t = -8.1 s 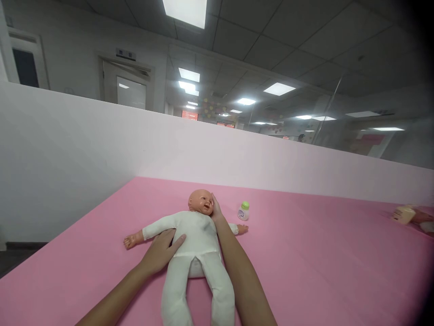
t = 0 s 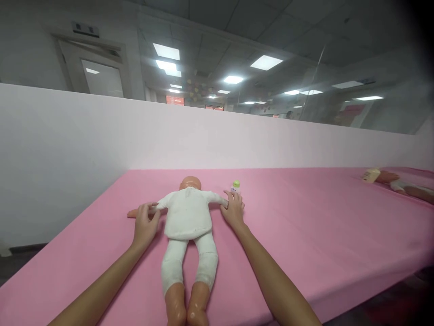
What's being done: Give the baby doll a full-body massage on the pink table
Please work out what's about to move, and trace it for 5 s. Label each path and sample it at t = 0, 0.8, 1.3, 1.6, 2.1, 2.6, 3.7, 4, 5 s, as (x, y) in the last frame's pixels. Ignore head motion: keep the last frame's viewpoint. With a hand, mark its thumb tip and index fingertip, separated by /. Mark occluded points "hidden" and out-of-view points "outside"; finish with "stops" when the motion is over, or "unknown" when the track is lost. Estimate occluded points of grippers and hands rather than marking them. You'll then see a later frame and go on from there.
left hand: (160, 210)/(158, 204) (156, 214)/(160, 211) (153, 214)/(158, 204) (179, 218)/(180, 201) (181, 220)/(185, 207) (183, 211)/(189, 200) (183, 221)/(185, 207) (184, 219)/(187, 213) (185, 223)/(188, 207)

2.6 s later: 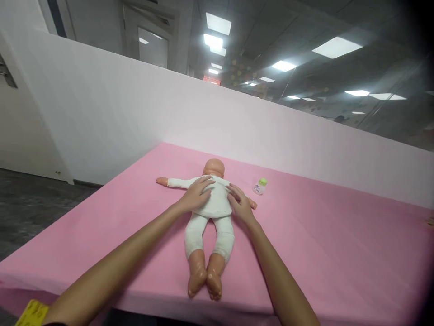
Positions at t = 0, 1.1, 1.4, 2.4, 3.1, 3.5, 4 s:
left hand: (210, 191)/(216, 182) (207, 199)/(211, 188) (208, 198)/(212, 193) (208, 201)/(213, 188) (210, 201)/(213, 194) (209, 203)/(214, 192) (211, 204)/(214, 190)
right hand: (228, 195)/(226, 187) (212, 200)/(213, 188) (213, 200)/(212, 193) (212, 204)/(212, 188) (214, 202)/(214, 194) (213, 203)/(213, 189) (213, 204)/(213, 189)

